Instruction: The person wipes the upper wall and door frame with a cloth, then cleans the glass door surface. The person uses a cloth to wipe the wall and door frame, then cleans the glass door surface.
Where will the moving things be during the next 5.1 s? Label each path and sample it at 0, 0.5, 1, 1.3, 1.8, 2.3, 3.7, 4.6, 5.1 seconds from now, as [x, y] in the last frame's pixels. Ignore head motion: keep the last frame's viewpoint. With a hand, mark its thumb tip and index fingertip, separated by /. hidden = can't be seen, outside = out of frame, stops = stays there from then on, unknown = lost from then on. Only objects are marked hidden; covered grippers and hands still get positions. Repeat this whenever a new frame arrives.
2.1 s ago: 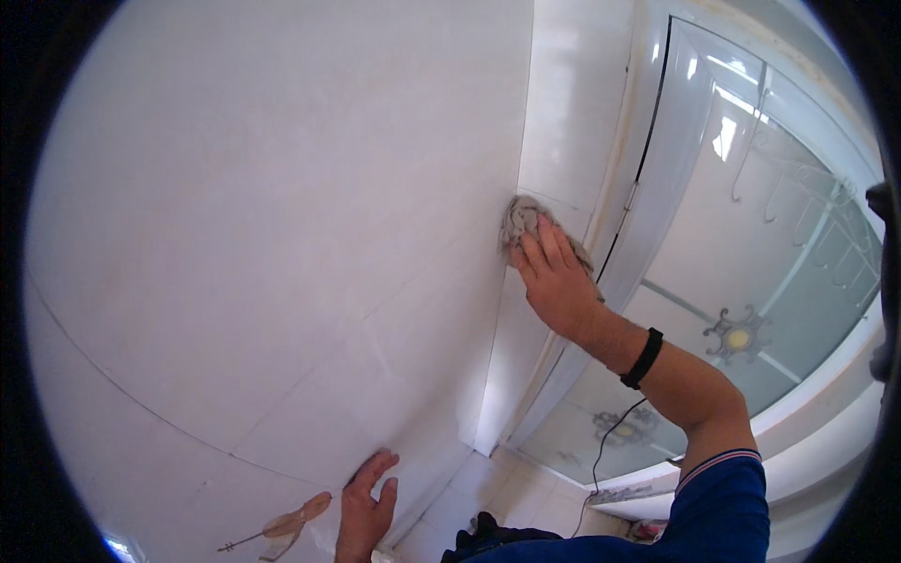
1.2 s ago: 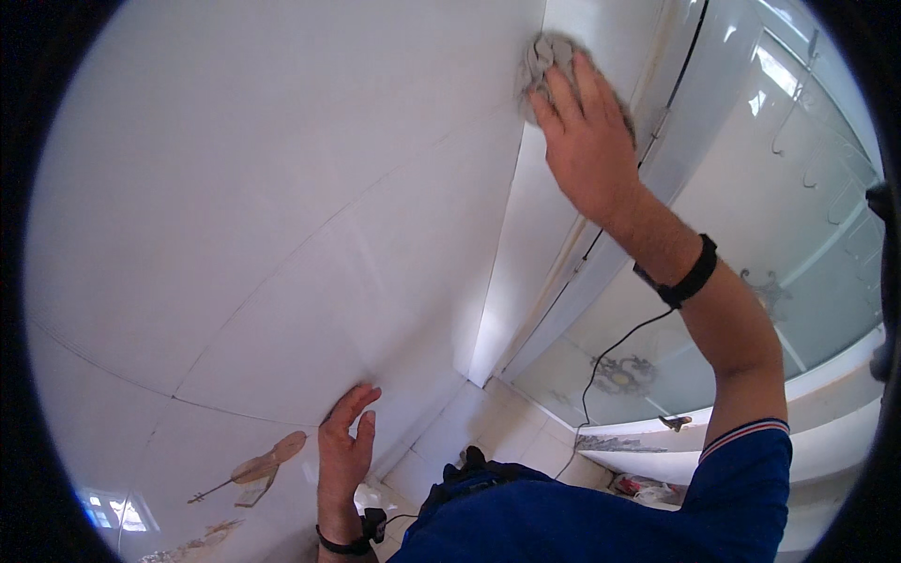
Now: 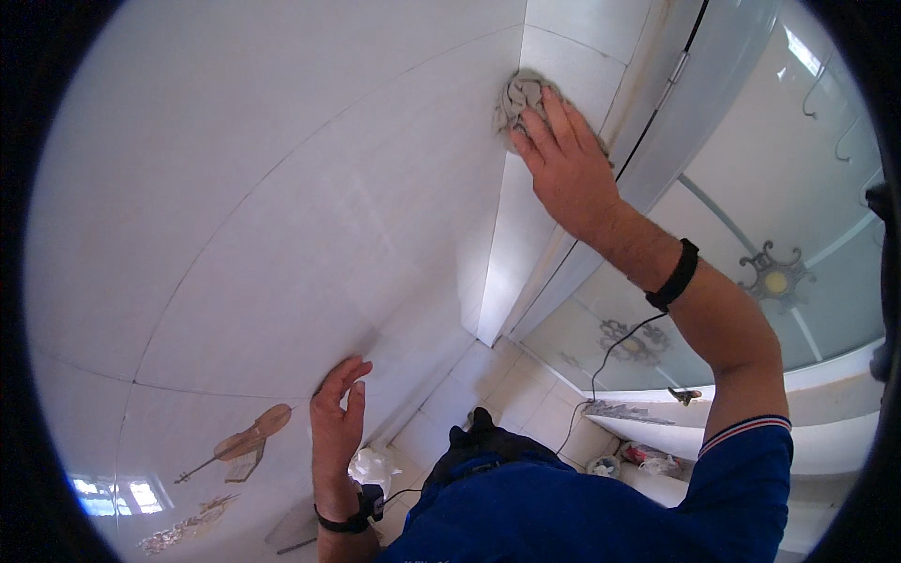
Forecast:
gray cleaning cloth: [532, 107] [515, 199] [512, 202] [530, 171] [509, 224] [504, 250] [502, 266] [553, 206] [521, 255]
left hand: [359, 385]/[356, 359] [359, 383]/[357, 359] [356, 383]/[356, 358] [357, 381]/[355, 359] [355, 381]/[357, 363] [357, 384]/[358, 361] [495, 286]/[474, 252] [556, 239]/[527, 201] [527, 260]/[506, 241]
right hand: [538, 160]/[522, 131] [525, 242]/[511, 219] [528, 246]/[515, 222] [541, 218]/[526, 193] [519, 262]/[509, 240] [516, 275]/[507, 262] [586, 232]/[575, 198] [576, 74]/[558, 66] [582, 72]/[559, 68]

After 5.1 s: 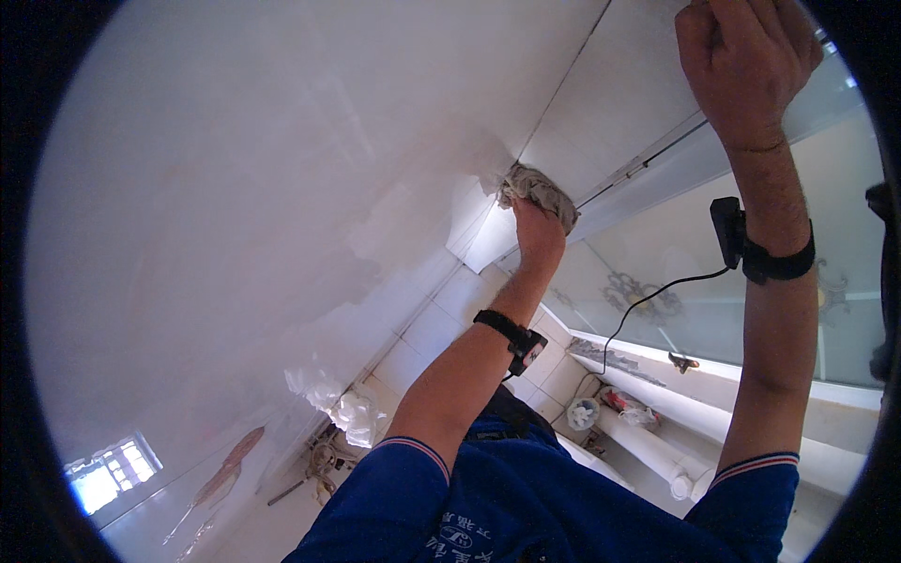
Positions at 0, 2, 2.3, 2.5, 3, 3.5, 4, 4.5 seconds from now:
gray cleaning cloth: [541, 193] [527, 215] [518, 215] [530, 192] [586, 119] [628, 84] hidden hidden
left hand: [549, 200]/[523, 174] [527, 211]/[527, 206] [516, 211]/[520, 206] [528, 188]/[530, 182] [591, 131]/[568, 90] [598, 90]/[602, 72] [507, 201]/[484, 133] [483, 207]/[472, 150]

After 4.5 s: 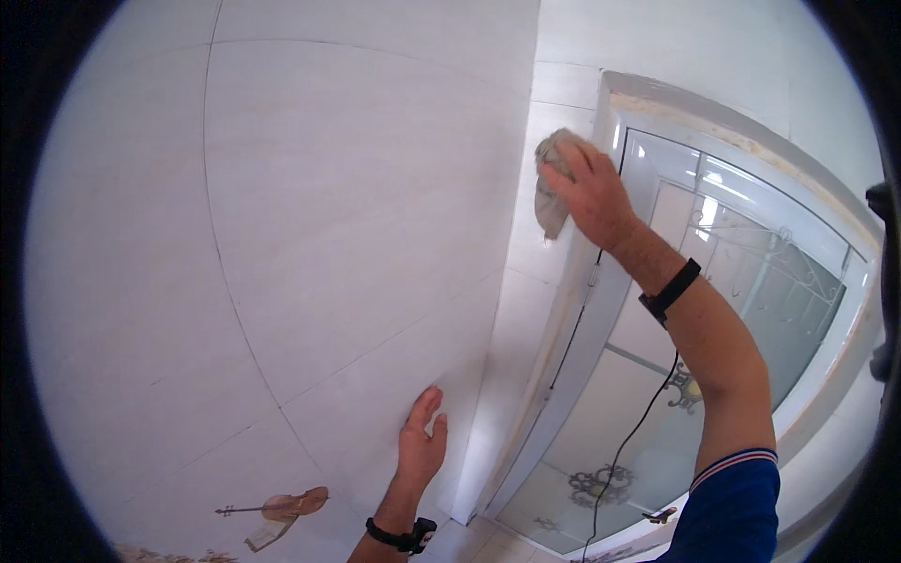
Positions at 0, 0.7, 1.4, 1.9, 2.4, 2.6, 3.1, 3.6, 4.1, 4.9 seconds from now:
gray cleaning cloth: [558, 176] [544, 48] [550, 49] [674, 73] [775, 121] [791, 131] [660, 68] [547, 56] [612, 43] [786, 78]
right hand: [559, 176]/[546, 158] [544, 60]/[537, 30] [566, 61]/[551, 37] [684, 98]/[677, 64] [782, 150]/[784, 115] [795, 159]/[800, 126] [669, 74]/[681, 45] [551, 55]/[556, 28] [635, 39]/[639, 18] [776, 87]/[794, 72]

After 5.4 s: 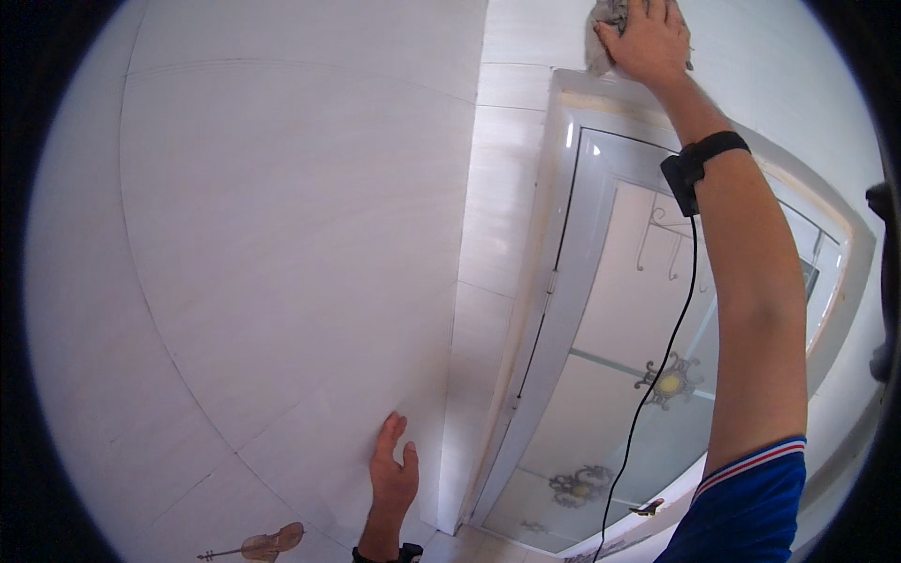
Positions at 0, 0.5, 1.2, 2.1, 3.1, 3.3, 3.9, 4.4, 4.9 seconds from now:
gray cleaning cloth: [611, 28] [513, 27] [595, 11] [690, 24] [506, 34] [504, 52] [527, 75] [720, 107] [808, 153]
left hand: [407, 447]/[393, 416] [408, 447]/[396, 415] [407, 446]/[397, 413] [410, 452]/[396, 418] [410, 448]/[398, 417] [408, 446]/[397, 415] [402, 447]/[393, 415] [390, 447]/[381, 413] [388, 446]/[379, 411]
right hand: [607, 27]/outside [516, 23]/outside [608, 10]/outside [695, 24]/[710, 5] [511, 24]/[505, 2] [508, 45]/[500, 19] [544, 77]/[531, 49] [739, 113]/[734, 80] [814, 169]/[818, 142]

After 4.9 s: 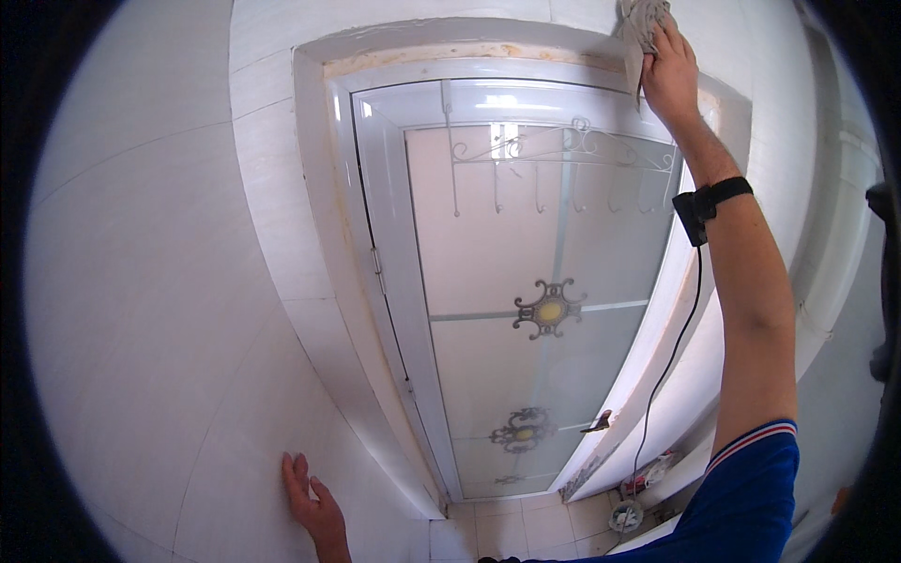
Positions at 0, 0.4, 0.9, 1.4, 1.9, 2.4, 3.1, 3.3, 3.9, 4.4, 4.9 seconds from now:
gray cleaning cloth: [641, 34] [615, 41] [586, 53] [680, 72] [734, 86] [712, 47] [605, 6] [675, 29] [735, 47] [653, 10] [514, 1]
left hand: [312, 484]/[284, 455] [311, 482]/[283, 454] [345, 386]/[312, 360] [338, 323]/[304, 294] [327, 305]/[298, 273] [321, 234]/[288, 194] [315, 171]/[288, 130] [311, 173]/[286, 132] [313, 174]/[286, 134] [322, 173]/[289, 133] [323, 177]/[293, 134]
right hand: [651, 48]/[652, 20] [632, 42]/[633, 14] [608, 41]/[607, 9] [679, 59]/[680, 34] [731, 90]/[737, 77] [703, 46]/[707, 38] [623, 8]/outside [685, 31]/[687, 10] [723, 44]/[729, 45] outside outside

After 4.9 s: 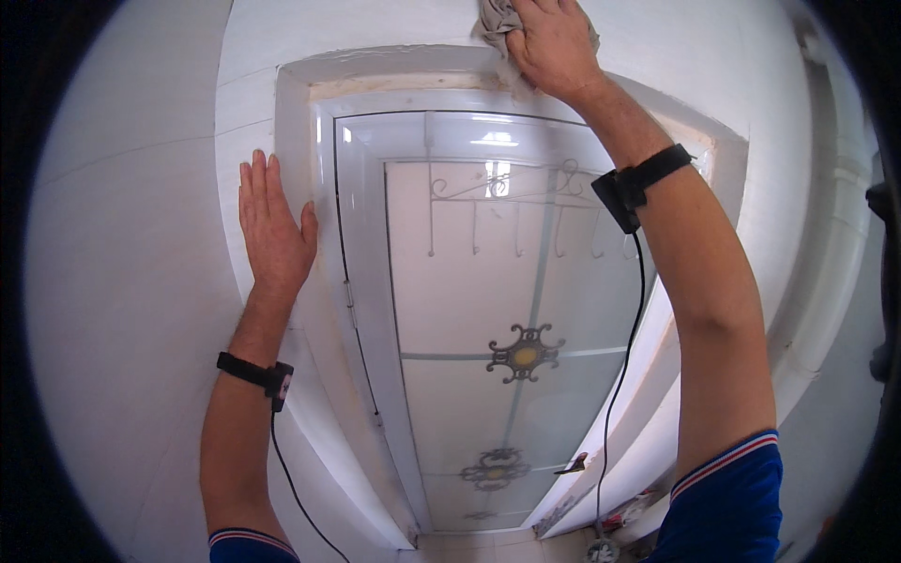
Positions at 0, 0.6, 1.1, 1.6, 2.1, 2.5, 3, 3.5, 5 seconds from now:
gray cleaning cloth: [507, 31] [655, 49] [535, 40] [314, 67] [260, 100] [237, 135] [244, 201] [283, 364] [346, 222]
left hand: [301, 204]/[273, 157] [304, 204]/[275, 157] [309, 203]/[277, 157] [308, 222]/[274, 170] [298, 260]/[261, 211] [301, 263]/[267, 216] [305, 299]/[278, 267] [315, 408]/[300, 385] [316, 417]/[294, 377]
right hand: [522, 25]/outside [653, 59]/[658, 33] [536, 53]/[533, 16] [321, 43]/[315, 18] [269, 109]/[250, 83] [241, 152]/[229, 124] [247, 229]/[230, 202] [293, 389]/[277, 369] [357, 223]/[345, 199]

